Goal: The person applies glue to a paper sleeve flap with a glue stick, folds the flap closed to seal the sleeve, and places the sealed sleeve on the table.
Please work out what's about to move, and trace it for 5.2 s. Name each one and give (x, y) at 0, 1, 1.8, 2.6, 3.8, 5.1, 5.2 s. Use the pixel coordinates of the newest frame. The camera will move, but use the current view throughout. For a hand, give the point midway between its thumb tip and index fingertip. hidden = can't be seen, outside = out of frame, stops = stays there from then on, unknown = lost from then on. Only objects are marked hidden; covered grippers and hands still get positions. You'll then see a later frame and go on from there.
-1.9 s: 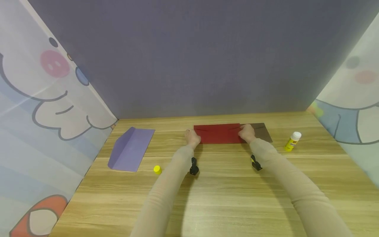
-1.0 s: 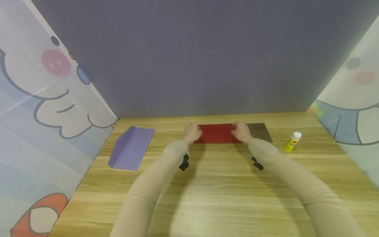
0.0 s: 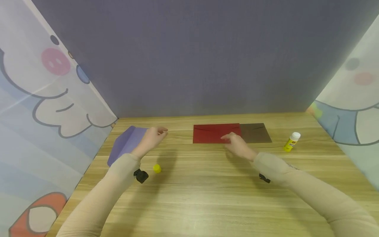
purple envelope: (130, 145) (130, 145) (133, 148) (132, 148) (147, 133) (217, 164) (219, 165)
left hand: (166, 132) (111, 148) (106, 161) (105, 160) (120, 138) (191, 156) (193, 157)
right hand: (224, 143) (232, 162) (241, 166) (243, 166) (246, 166) (261, 158) (262, 158)

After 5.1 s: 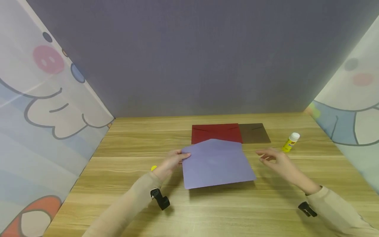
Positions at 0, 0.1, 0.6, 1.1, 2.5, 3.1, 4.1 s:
purple envelope: (217, 165) (219, 167) (220, 174) stops
left hand: (189, 157) (192, 159) (196, 163) (194, 163) (198, 174) (199, 176) unknown
right hand: (261, 159) (262, 159) (259, 161) (255, 164) (240, 173) stops

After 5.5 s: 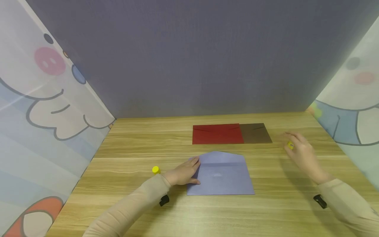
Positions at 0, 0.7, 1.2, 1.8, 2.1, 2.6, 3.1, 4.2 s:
yellow and white glue stick: (291, 144) (291, 144) (293, 142) (293, 143) (292, 142) (286, 135) (273, 134) (246, 142)
right hand: (288, 141) (305, 135) (298, 141) (296, 144) (296, 142) (291, 135) (276, 134) (247, 144)

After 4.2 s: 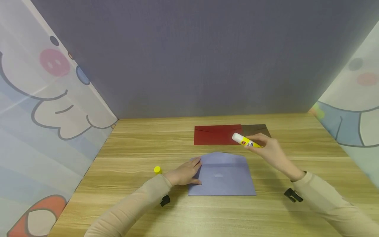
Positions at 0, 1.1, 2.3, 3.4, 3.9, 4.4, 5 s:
yellow and white glue stick: (247, 142) (233, 147) (215, 164) (217, 166) (227, 165) (223, 165) (211, 166)
right hand: (248, 145) (233, 148) (213, 166) (216, 168) (225, 168) (222, 170) (209, 170)

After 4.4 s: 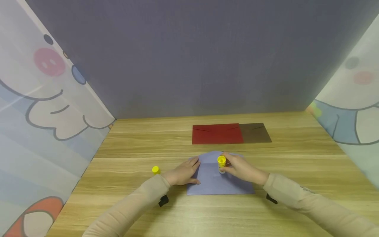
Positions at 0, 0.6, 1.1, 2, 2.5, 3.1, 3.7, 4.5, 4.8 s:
yellow and white glue stick: (221, 165) (210, 165) (211, 165) (228, 165) (229, 166) (234, 168) (236, 170) (252, 155) (260, 151)
right hand: (221, 169) (208, 169) (209, 170) (227, 169) (230, 171) (238, 172) (244, 169) (253, 159) (263, 154)

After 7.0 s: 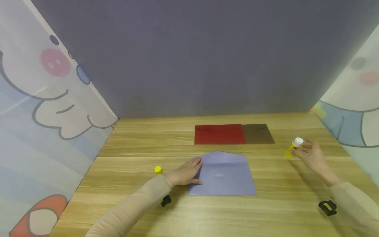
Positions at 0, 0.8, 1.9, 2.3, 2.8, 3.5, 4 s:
right hand: (304, 145) (266, 153) (241, 166) (240, 167) (239, 169) (238, 174) (239, 177)

